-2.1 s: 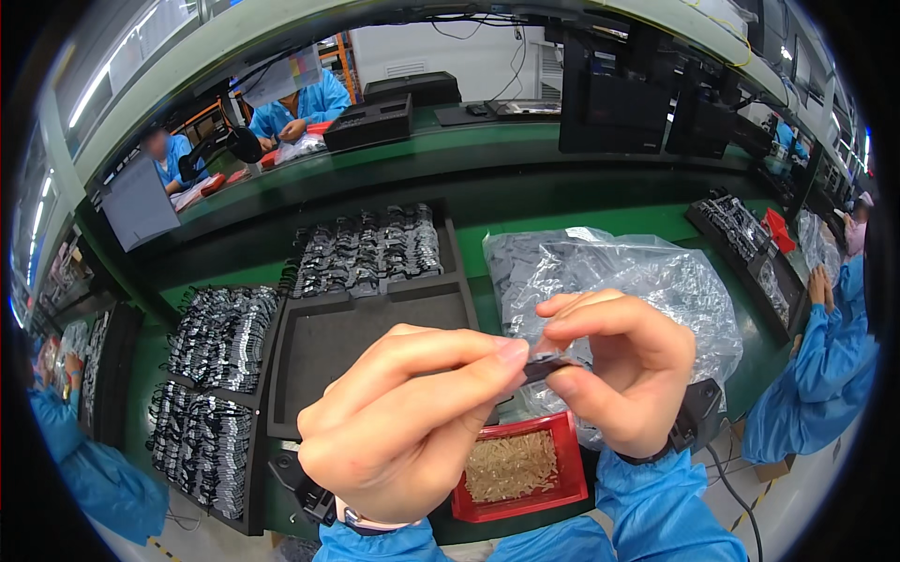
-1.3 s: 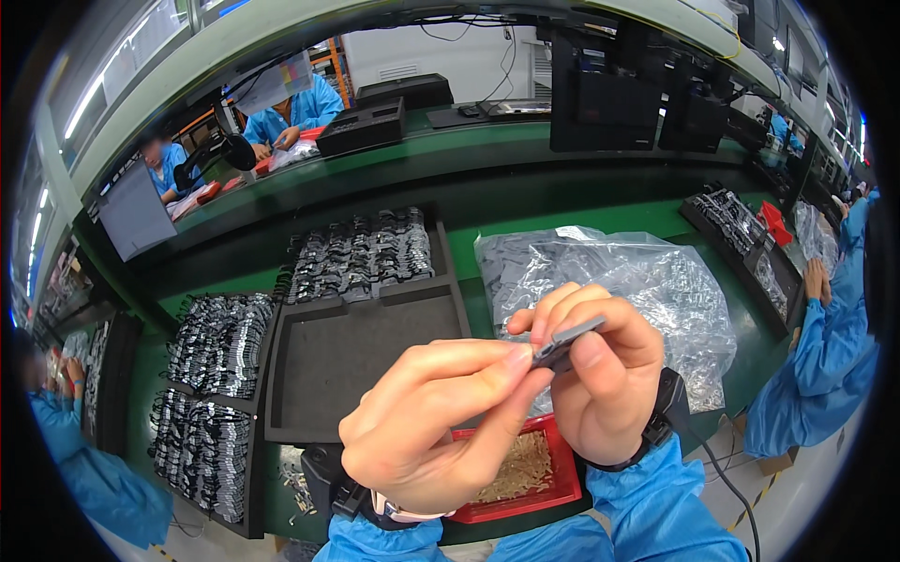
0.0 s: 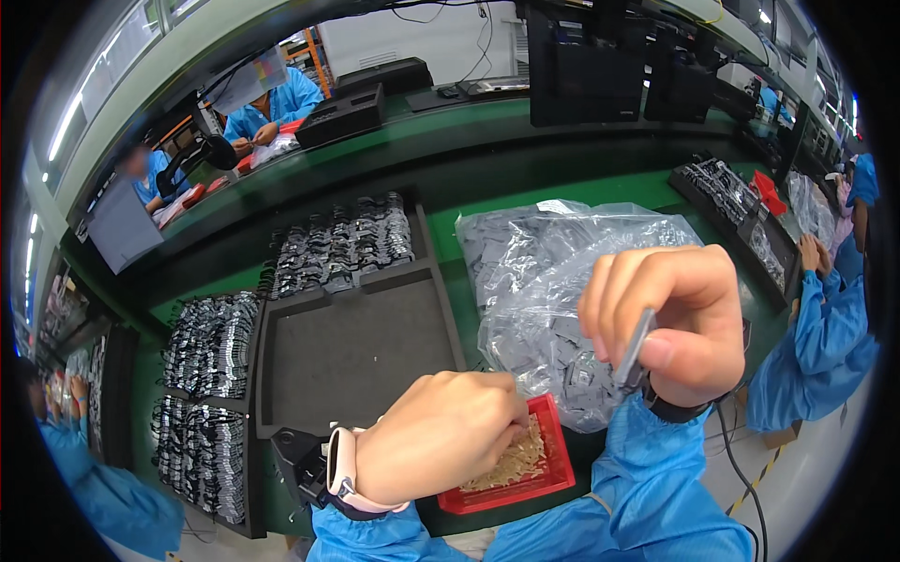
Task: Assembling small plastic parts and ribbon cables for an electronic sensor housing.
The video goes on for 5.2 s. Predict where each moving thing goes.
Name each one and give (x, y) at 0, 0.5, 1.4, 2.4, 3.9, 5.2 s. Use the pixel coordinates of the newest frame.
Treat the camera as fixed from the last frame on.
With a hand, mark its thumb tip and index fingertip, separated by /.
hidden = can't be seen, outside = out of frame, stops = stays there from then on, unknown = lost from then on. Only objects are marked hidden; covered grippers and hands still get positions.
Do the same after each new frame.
gray plastic housing with ribbon cable: (634, 348) (582, 360) (546, 361) (535, 360) (542, 332) (439, 345)
left hand: (510, 431)/(511, 420) (501, 429)/(496, 420) (487, 376)/(500, 352) (474, 369)/(493, 351) (448, 357)/(439, 295) (404, 355)/(415, 342)
right hand: (638, 359)/(625, 342) (598, 360)/(575, 346) (512, 377)/(515, 352) (502, 369)/(515, 349) (525, 331)/(527, 310) (582, 217)/(551, 196)

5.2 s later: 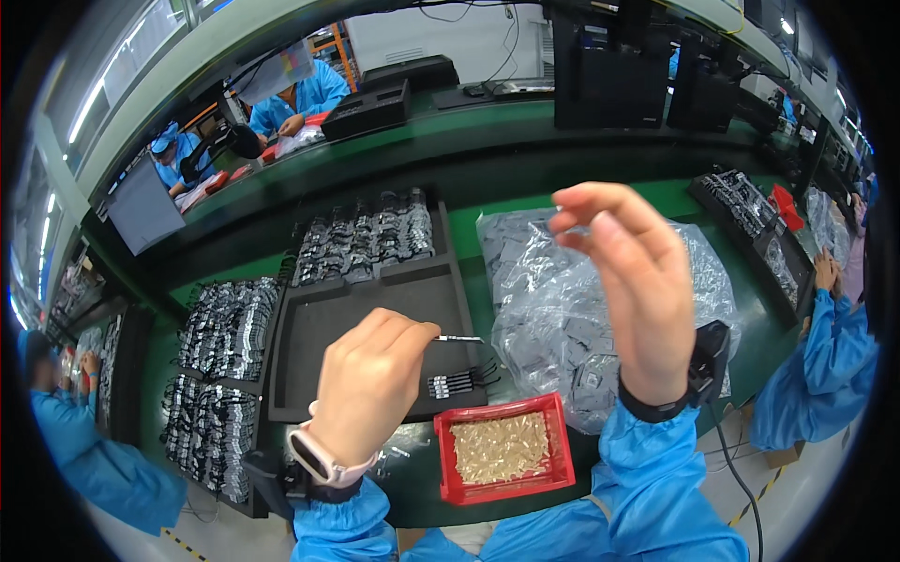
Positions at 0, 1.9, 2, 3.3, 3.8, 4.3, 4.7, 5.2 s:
gray plastic housing with ribbon cable: (453, 339) (448, 372) stops
black ribbon cable with metal strip: hidden (342, 438) (342, 438) (359, 395) (525, 287) (537, 319) (534, 378) (527, 391)
left hand: (418, 346)/(430, 333) (376, 451)/(375, 444) (377, 451)/(376, 443) (352, 419)/(360, 404) (475, 359)/(456, 286) (471, 342)/(468, 326) (467, 365)/(485, 358) (500, 364)/(489, 366)
right hand: (594, 221)/(566, 198) (713, 283)/(672, 236) (713, 284)/(672, 237) (554, 353)/(526, 331) (506, 351)/(504, 332) (523, 341)/(512, 324) (552, 347)/(536, 381) (536, 382)/(525, 361)

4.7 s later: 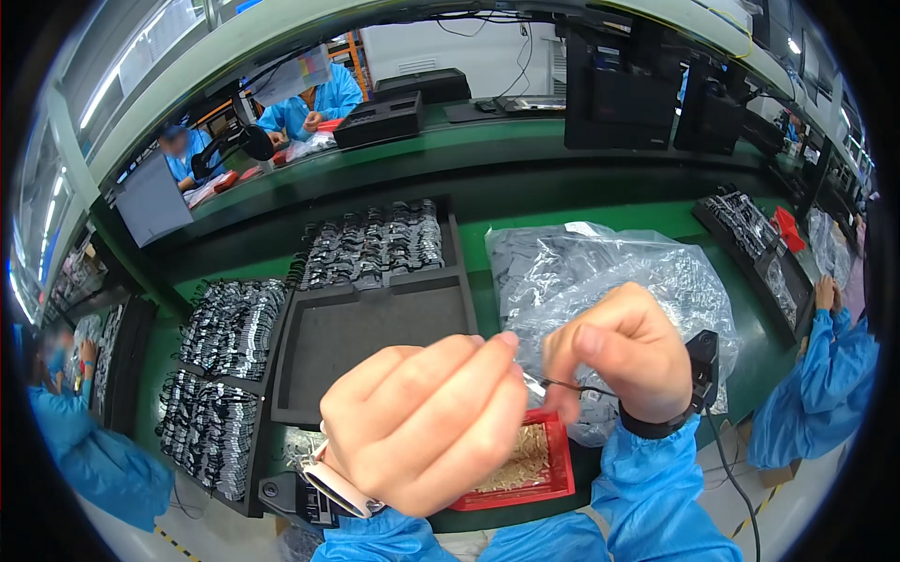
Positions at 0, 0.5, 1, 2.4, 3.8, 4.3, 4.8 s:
black ribbon cable with metal strip: (551, 384) (544, 395) (595, 369) (806, 263) (571, 355) (567, 357) (564, 360)
left hand: (487, 371)/(509, 363) (518, 370)/(511, 371) (496, 376)/(504, 375) (579, 407)/(583, 399) (510, 362)/(505, 285) (513, 375)/(495, 282) (503, 377)/(493, 286)
right hand: (569, 354)/(551, 388) (554, 388)/(543, 367) (584, 353)/(604, 323) (813, 277)/(804, 239) (528, 390)/(533, 366) (531, 396)/(538, 371) (524, 401)/(544, 375)

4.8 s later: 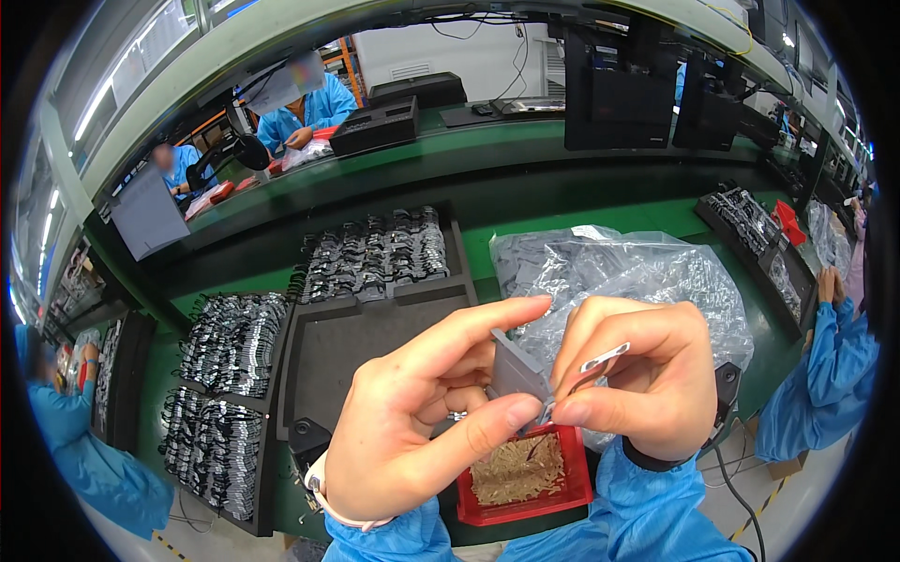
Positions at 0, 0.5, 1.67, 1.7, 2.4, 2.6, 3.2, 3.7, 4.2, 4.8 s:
black ribbon cable with metal strip: (586, 377) (583, 374) (548, 353) (547, 353) (564, 309) (583, 264) (581, 339) (546, 306) (544, 317) (541, 325)
gray plastic housing plate: (519, 371) (519, 371) (506, 357) (504, 355) (520, 334) (543, 324) (604, 343) (584, 366) (567, 390) (564, 398)
left hand: (525, 398)/(509, 300) (527, 398)/(512, 301) (526, 376)/(511, 269) (523, 379)/(508, 270) (518, 344)/(501, 255) (512, 346)/(505, 261) (527, 351)/(546, 339) (501, 345)/(527, 317) (504, 355)/(531, 317) (504, 369)/(516, 332)
right hand: (548, 421)/(566, 393) (544, 419)/(569, 391) (625, 447)/(654, 301) (602, 476)/(664, 327) (558, 377)/(577, 343) (585, 318)/(594, 291) (585, 305)/(568, 291) (572, 324)/(564, 307) (562, 353)/(558, 334) (558, 359)/(557, 342)

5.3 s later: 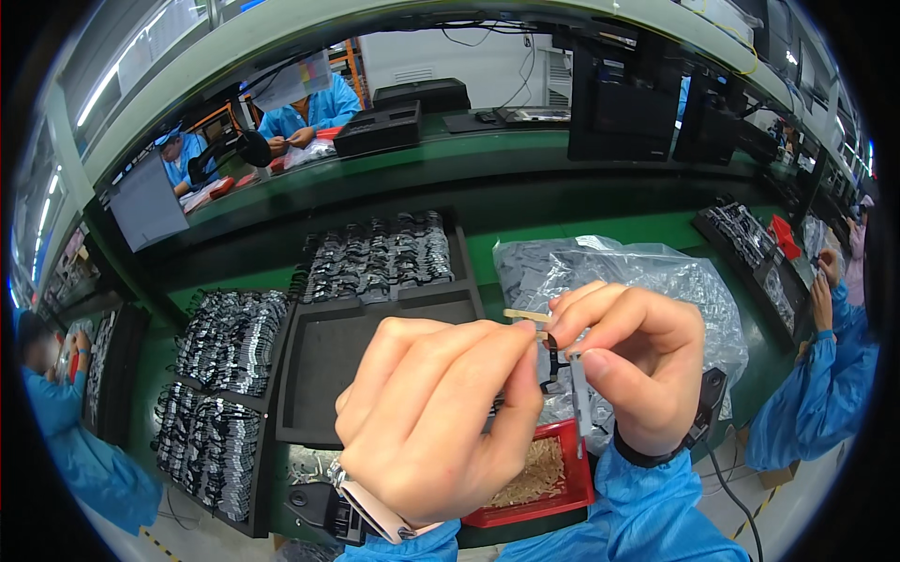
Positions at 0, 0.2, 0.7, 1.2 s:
left hand: (495, 342)/(517, 328) (505, 339)/(528, 322) (521, 348)/(539, 324) (514, 348)/(525, 324)

